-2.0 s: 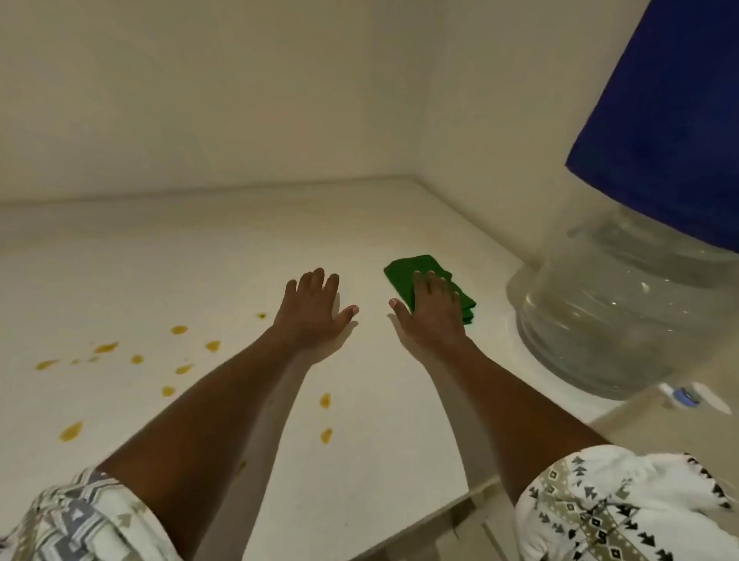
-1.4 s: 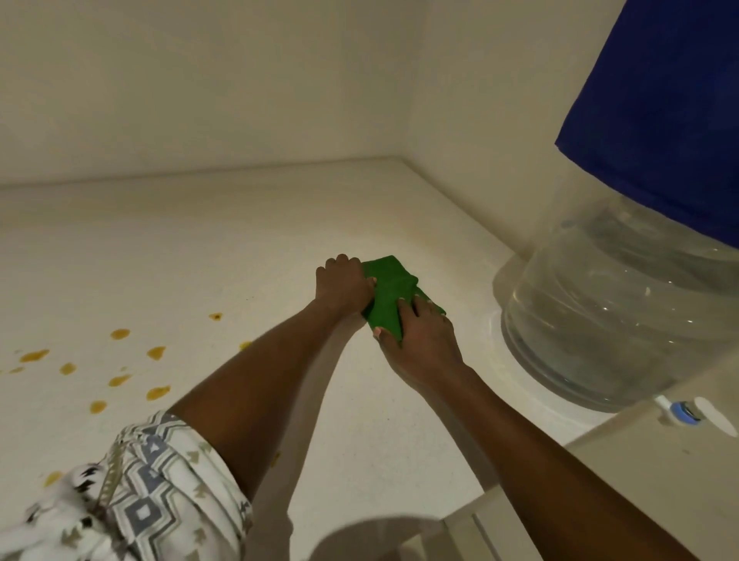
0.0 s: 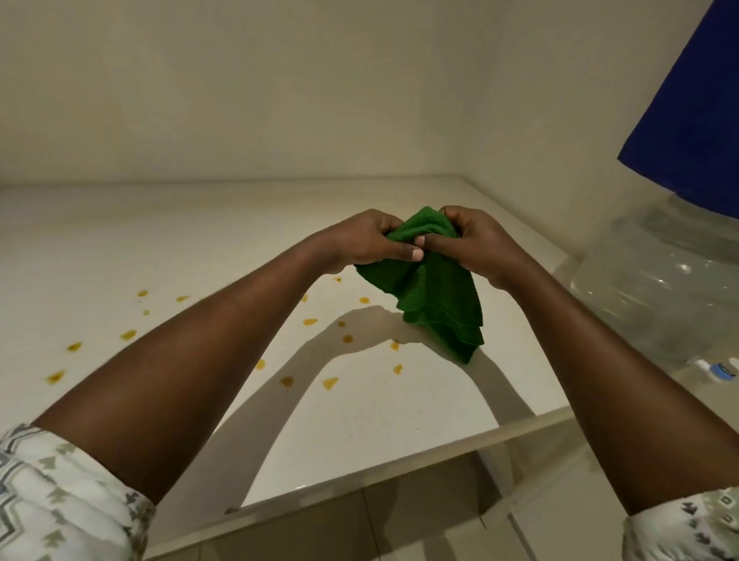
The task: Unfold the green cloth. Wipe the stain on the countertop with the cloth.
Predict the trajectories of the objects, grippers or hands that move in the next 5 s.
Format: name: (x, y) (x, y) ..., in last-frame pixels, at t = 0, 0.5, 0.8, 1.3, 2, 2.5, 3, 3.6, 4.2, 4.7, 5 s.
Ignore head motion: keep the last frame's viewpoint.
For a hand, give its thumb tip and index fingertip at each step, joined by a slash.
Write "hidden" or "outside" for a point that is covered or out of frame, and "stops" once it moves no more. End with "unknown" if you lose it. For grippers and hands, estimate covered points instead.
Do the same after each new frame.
green cloth: (433, 283) (397, 284) (409, 282) (445, 282) (471, 279) (490, 336) (453, 323) (454, 311) (442, 322) (383, 368) (433, 313)
left hand: (420, 252)/(417, 249) (386, 205)/(388, 205) (376, 202)/(381, 201) (402, 206)/(400, 204) (414, 265)/(414, 262) (413, 299)/(406, 300) (367, 395)/(331, 378) (329, 412)/(295, 402) (326, 409)/(290, 394) (324, 410)/(289, 388) (324, 411)/(289, 387)
right hand: (418, 239)/(423, 233) (423, 302)/(416, 293) (448, 301)/(436, 281) (472, 252)/(451, 253) (501, 231)/(480, 233) (495, 250)/(499, 249) (390, 316)/(421, 286) (417, 307)/(410, 286) (406, 322)/(393, 301) (339, 382)/(316, 351) (396, 312)/(390, 289)

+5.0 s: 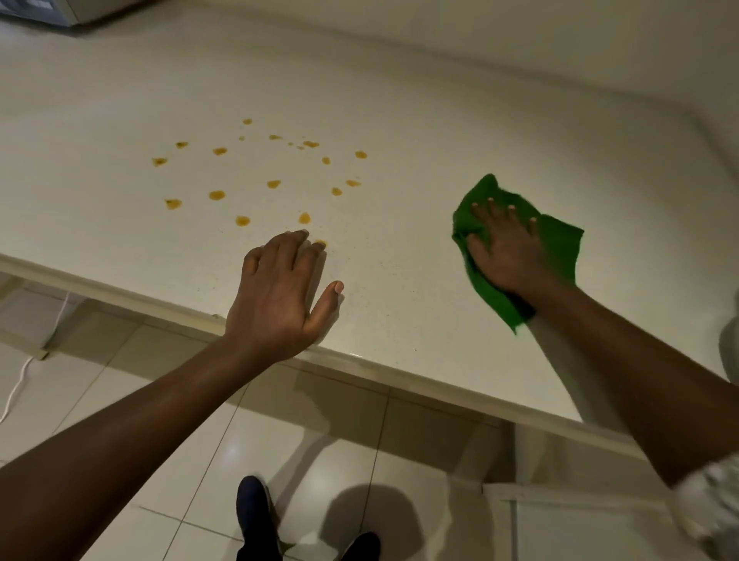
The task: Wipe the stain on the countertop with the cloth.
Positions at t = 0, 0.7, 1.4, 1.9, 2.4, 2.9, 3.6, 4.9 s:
green cloth: (515, 251) (436, 245) (394, 195) (393, 198) (277, 223) (304, 155) (303, 191) (349, 150)
left hand: (332, 283)/(315, 249) (182, 230)/(174, 205) (159, 224)/(158, 203) (161, 225)/(158, 206) (158, 224)/(154, 202) (157, 221)/(149, 194) (90, 207)/(80, 182) (76, 199)/(56, 157)
right hand: (471, 232)/(480, 206) (366, 220)/(413, 194) (343, 173)/(368, 156) (350, 180)/(364, 158) (229, 226)/(226, 196) (253, 145)/(273, 127) (249, 179)/(268, 155) (308, 142)/(318, 124)

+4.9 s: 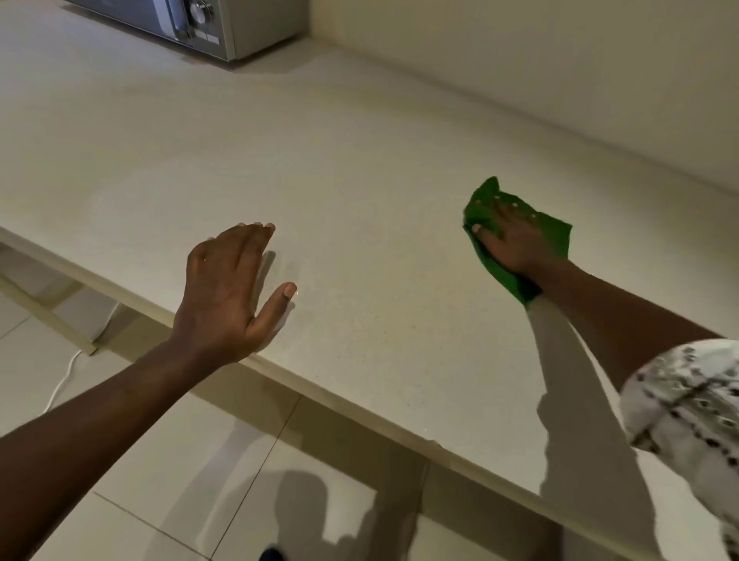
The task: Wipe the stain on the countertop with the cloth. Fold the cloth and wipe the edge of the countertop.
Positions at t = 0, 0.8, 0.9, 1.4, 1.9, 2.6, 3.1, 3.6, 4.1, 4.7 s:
green cloth: (516, 239) (599, 337) (570, 358) (692, 392) (547, 347) (362, 194) (303, 308) (474, 406) (487, 417) (542, 514)
left hand: (288, 280)/(266, 228) (388, 333)/(369, 280) (429, 356)/(406, 301) (433, 356)/(405, 311) (344, 305)/(325, 266) (288, 262)/(275, 234) (271, 254)/(273, 234) (444, 391)/(452, 318) (463, 431)/(464, 352) (478, 494)/(485, 489)
right hand: (476, 225)/(480, 204) (547, 312)/(560, 282) (510, 332)/(525, 296) (626, 346)/(652, 326) (499, 341)/(492, 294) (300, 180)/(332, 159) (243, 337)/(248, 288) (445, 397)/(473, 332) (518, 460)/(535, 390) (570, 546)/(579, 515)

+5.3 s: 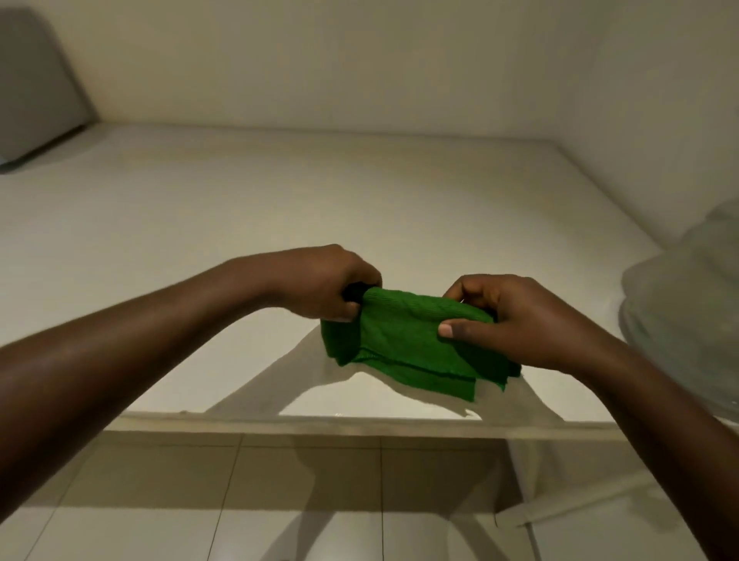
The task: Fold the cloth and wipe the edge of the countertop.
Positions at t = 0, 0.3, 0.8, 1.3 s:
green cloth: (416, 340) (498, 251) (504, 268) (520, 251)
left hand: (352, 306)/(365, 306) (449, 216)/(459, 218) (452, 232)/(452, 221) (426, 244)/(418, 233)
right hand: (439, 324)/(443, 319) (519, 237)/(524, 232) (481, 252)/(494, 234) (490, 236)/(504, 222)

